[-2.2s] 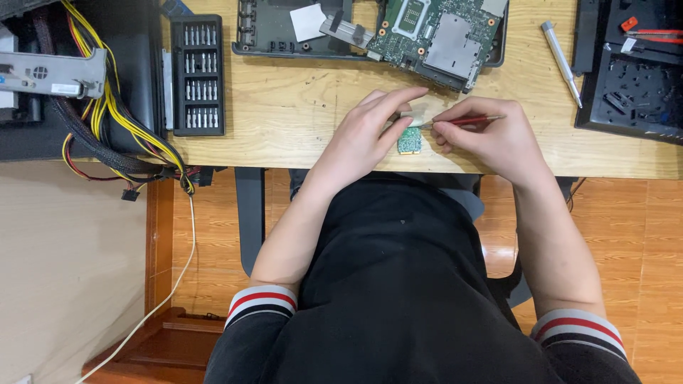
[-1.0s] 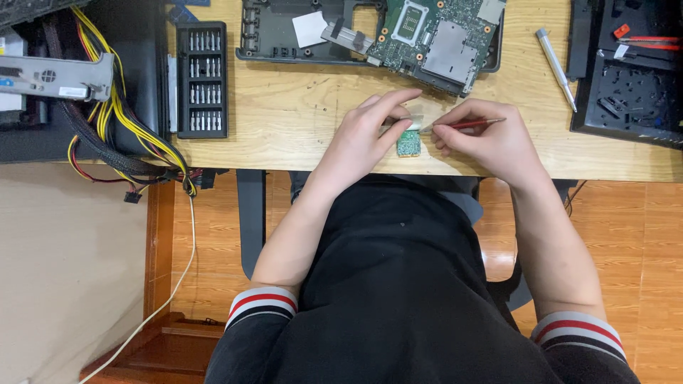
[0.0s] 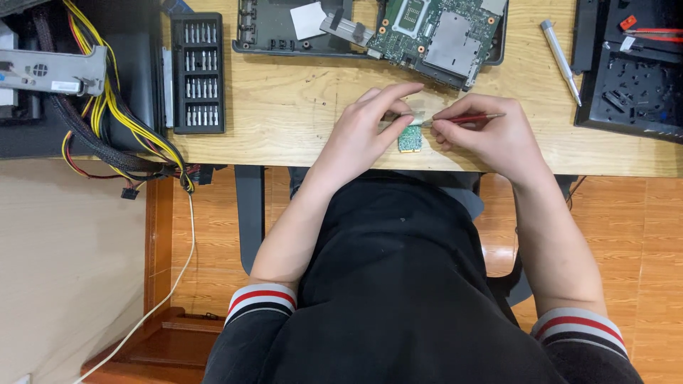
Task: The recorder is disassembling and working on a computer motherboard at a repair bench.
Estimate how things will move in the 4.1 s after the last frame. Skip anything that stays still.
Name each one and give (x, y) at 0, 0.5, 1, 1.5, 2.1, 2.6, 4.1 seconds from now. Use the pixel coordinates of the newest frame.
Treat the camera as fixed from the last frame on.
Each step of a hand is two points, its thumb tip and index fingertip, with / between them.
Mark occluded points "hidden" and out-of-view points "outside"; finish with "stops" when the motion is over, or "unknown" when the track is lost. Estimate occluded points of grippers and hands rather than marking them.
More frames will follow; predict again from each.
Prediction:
red-handled tweezers: (465, 118) (469, 117) (468, 118) (465, 119) (468, 118) (465, 117) (461, 136)

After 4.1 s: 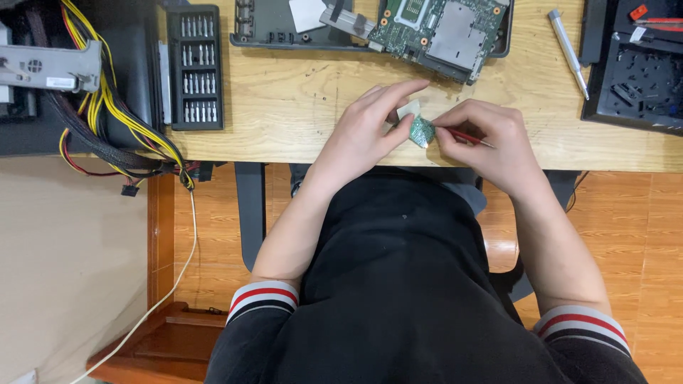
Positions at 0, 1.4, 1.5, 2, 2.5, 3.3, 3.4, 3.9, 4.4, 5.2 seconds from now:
red-handled tweezers: (463, 135) (468, 128) (468, 127) stops

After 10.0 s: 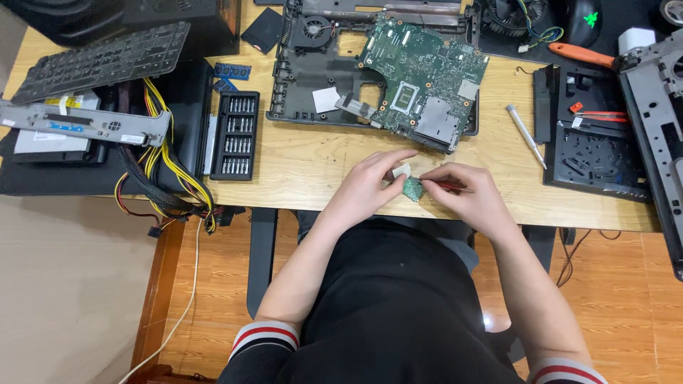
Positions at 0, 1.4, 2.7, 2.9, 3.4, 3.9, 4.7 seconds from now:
small green circuit card with white label: (411, 186) (410, 188) (422, 191) (421, 191) (414, 199) stops
red-handled tweezers: (447, 186) (445, 188) (471, 193) (466, 191) (462, 199) stops
left hand: (405, 178)/(413, 150) (405, 182)/(413, 154) (403, 195)/(407, 175) (404, 199)/(411, 174) (401, 205)/(411, 191) (411, 212)/(408, 192) (409, 213)/(408, 193)
right hand: (427, 186)/(426, 179) (424, 189)/(422, 183) (444, 180)/(439, 186) (440, 181)/(436, 186) (452, 194)/(450, 184) (444, 201)/(440, 192) (438, 202)/(437, 198)

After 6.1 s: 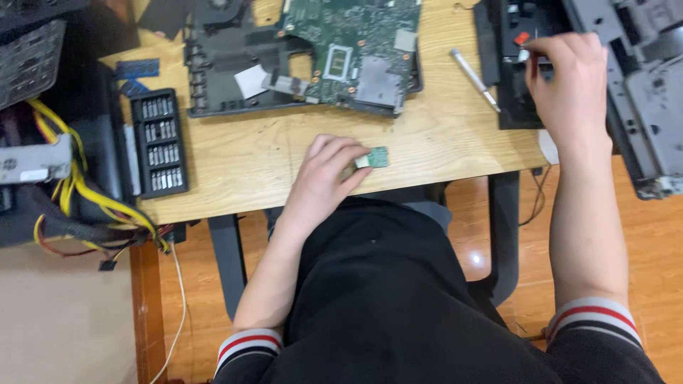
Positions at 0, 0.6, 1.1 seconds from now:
silver precision screwdriver: (474, 79) (474, 79) (484, 54)
right hand: (540, 71)/(534, 60) (482, 62)/(490, 60) (490, 43)/(487, 45)

